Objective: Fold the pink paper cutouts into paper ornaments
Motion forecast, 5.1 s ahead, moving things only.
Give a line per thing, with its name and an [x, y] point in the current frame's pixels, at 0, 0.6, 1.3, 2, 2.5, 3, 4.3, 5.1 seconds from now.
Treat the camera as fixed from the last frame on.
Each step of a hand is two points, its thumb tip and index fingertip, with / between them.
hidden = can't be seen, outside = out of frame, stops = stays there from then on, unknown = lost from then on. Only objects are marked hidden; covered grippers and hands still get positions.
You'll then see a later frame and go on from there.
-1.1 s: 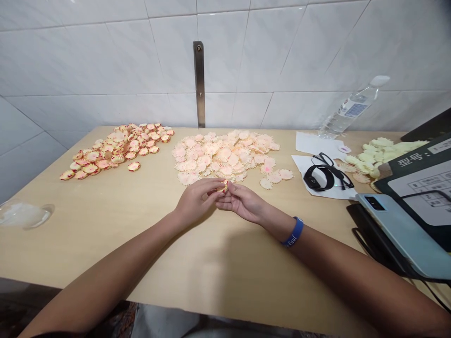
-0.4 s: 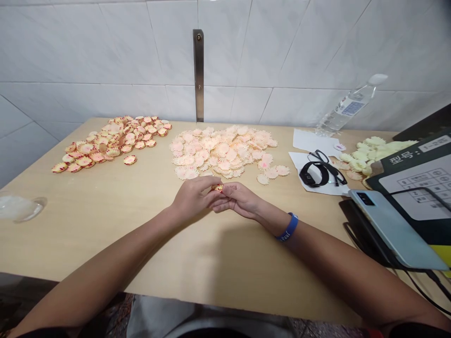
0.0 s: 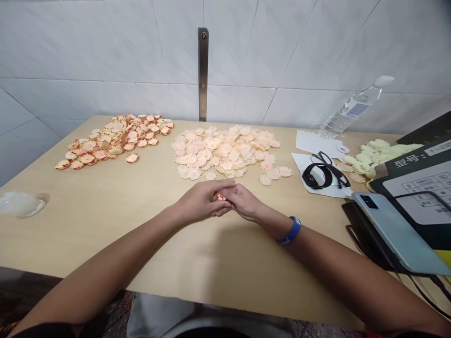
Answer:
small pink-edged paper flower ornament: [221, 197] [223, 188] [218, 183] [217, 192] [223, 193] [223, 195] [223, 187] [223, 188]
left hand: [227, 202]/[235, 186] [229, 196]/[229, 183] [214, 188]/[223, 186] [221, 182]/[227, 185] [229, 201]/[238, 179] [227, 205]/[234, 185] [221, 191]/[223, 187] [224, 192]/[224, 186]
right hand: [219, 189]/[213, 202] [226, 187]/[216, 200] [225, 184]/[212, 193] [223, 190]/[214, 202] [226, 190]/[221, 204] [222, 191]/[217, 205] [226, 188]/[211, 201] [227, 186]/[213, 198]

